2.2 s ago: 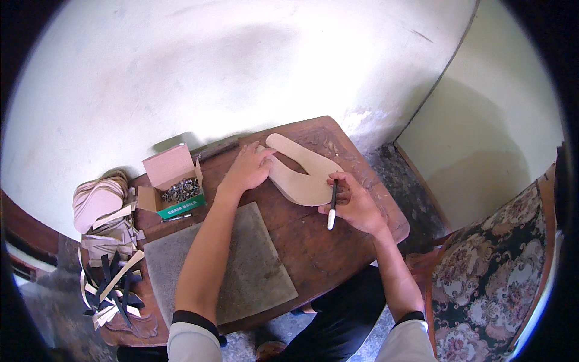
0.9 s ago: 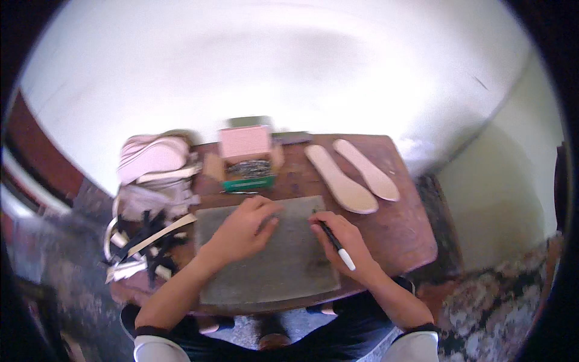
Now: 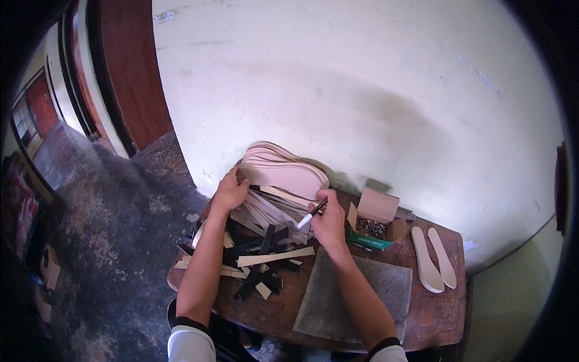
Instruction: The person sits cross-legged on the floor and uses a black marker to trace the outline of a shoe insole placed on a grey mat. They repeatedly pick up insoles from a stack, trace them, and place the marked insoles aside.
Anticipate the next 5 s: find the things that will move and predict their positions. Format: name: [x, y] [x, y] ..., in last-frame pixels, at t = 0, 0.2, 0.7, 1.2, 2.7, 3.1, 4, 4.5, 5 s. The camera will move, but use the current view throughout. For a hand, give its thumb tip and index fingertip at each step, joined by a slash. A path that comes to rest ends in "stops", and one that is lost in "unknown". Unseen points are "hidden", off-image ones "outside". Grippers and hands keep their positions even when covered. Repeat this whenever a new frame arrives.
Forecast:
black marker with white cap: [314, 213] [324, 206] [325, 202] [324, 199] [395, 300] [417, 318] [391, 326] stops
beige shoe insole: [280, 178] [286, 177] [285, 180] [285, 183] [358, 323] stops
left hand: [249, 181]/[240, 168] [251, 181]/[242, 168] [248, 177]/[242, 166] [249, 182]/[243, 170] [335, 331]/[342, 314] [342, 336]/[357, 318] stops
right hand: [315, 205]/[325, 191] [320, 205]/[330, 190] [321, 200]/[329, 187] [317, 196]/[326, 182] [386, 301]/[392, 285] [394, 307]/[392, 296] [366, 317]/[374, 313] stops

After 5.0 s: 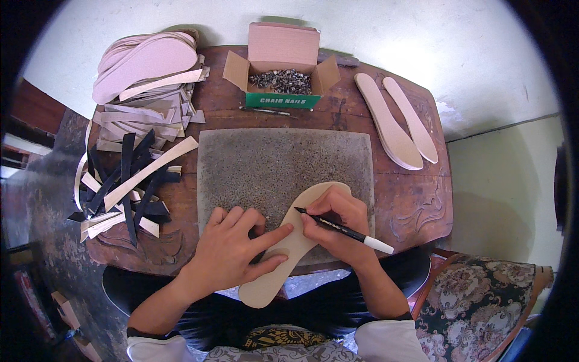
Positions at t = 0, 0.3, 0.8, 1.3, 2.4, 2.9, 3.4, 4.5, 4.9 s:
black marker with white cap: [344, 230] [344, 230] [343, 230] [348, 225] [346, 225] [347, 225] [346, 225] [356, 218] [354, 218]
right hand: [303, 220]/[313, 215] [303, 220]/[313, 214] [304, 219]/[313, 214] [306, 215]/[318, 210] [309, 211]/[320, 207] [309, 210]/[320, 207] [308, 211]/[319, 208] [320, 202]/[332, 200] [318, 203]/[330, 201]

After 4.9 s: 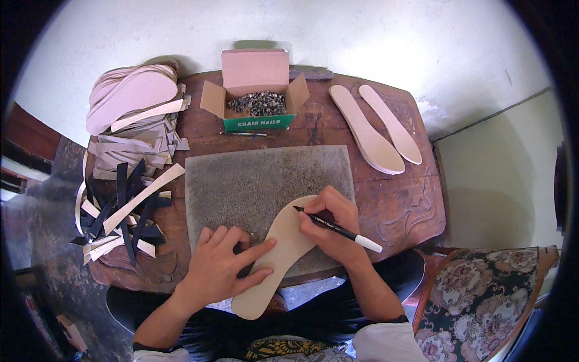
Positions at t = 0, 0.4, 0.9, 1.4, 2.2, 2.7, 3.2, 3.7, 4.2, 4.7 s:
black marker with white cap: [337, 228] [338, 228] [337, 228] [337, 228] [345, 225] [345, 224] [344, 223] [343, 224] [343, 224] [348, 218]

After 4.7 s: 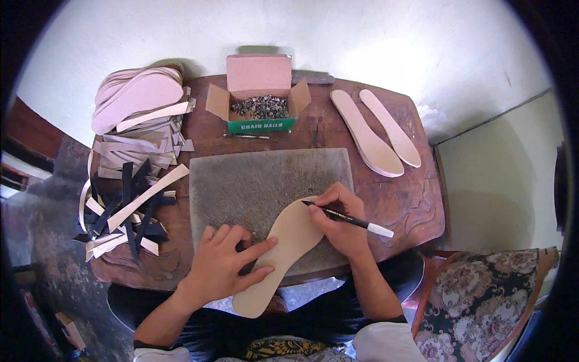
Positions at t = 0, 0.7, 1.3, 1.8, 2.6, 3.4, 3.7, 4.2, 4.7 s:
black marker with white cap: [347, 218] [356, 242] [337, 240] [340, 237] [338, 237] [337, 236] [337, 234] [345, 226] [343, 228]
beige shoe insole: [281, 252] [279, 248] [267, 208] stops
left hand: [266, 273]/[274, 243] [270, 280]/[273, 236] [251, 251]/[261, 228] [246, 252]/[261, 231] stops
right hand: [311, 209]/[319, 207] [316, 232]/[325, 223] [299, 230]/[309, 223] [302, 232]/[310, 226] [301, 231]/[309, 226] [300, 230]/[309, 225] [300, 230]/[309, 224] [306, 222]/[315, 216] [305, 225]/[316, 219]

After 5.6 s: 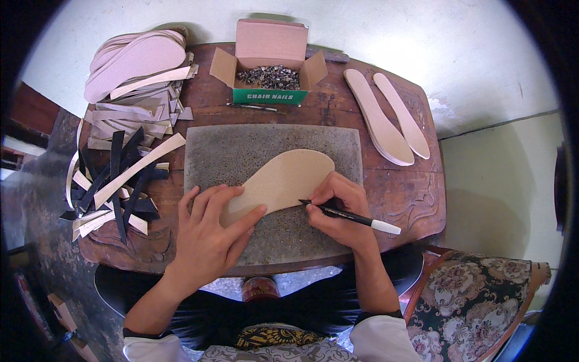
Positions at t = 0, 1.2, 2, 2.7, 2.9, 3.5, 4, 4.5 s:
black marker with white cap: [349, 216] [358, 207] [362, 212] stops
right hand: [309, 207]/[321, 202] [315, 197]/[326, 193] [322, 202]/[332, 194] stops

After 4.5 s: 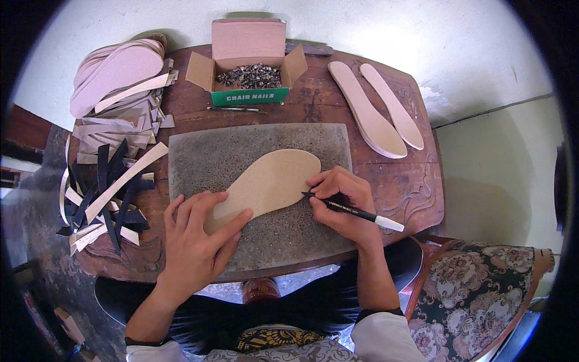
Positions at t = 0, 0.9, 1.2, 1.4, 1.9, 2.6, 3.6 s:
black marker with white cap: [353, 211] [356, 207] [358, 207] [357, 206] [357, 206] [356, 207] [402, 192]
right hand: [311, 201]/[321, 195] [314, 196]/[325, 190] [316, 194]/[328, 190] [316, 194]/[328, 190] [315, 195]/[326, 188] [315, 195]/[324, 189] [375, 164]/[360, 161]

